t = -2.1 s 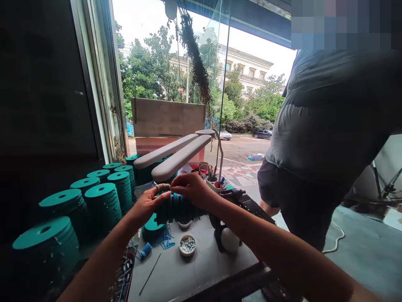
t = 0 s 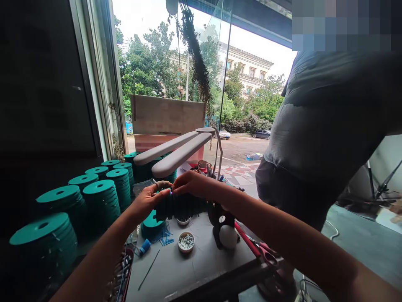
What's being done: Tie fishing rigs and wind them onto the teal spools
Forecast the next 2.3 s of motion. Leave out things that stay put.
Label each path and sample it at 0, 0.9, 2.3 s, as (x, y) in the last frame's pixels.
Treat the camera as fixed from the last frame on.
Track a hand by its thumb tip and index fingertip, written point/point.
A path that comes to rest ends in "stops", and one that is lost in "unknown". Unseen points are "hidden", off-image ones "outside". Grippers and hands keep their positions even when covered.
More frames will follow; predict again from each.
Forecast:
row of teal spools on winder spindle: (178, 206) (179, 203) (183, 198)
left hand: (173, 189)/(173, 187) (173, 189)/(173, 187) (169, 192)/(165, 185)
right hand: (174, 194)/(175, 195) (172, 194)/(174, 192) (199, 179)/(194, 183)

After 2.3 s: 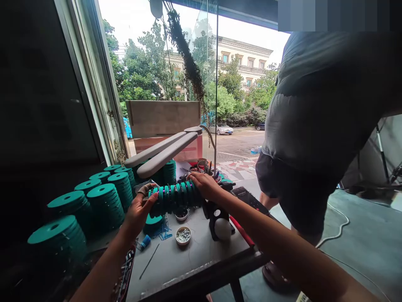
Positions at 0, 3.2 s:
left hand: (159, 191)/(158, 185) (163, 207)/(168, 203)
right hand: (190, 177)/(186, 182) (189, 200)/(184, 200)

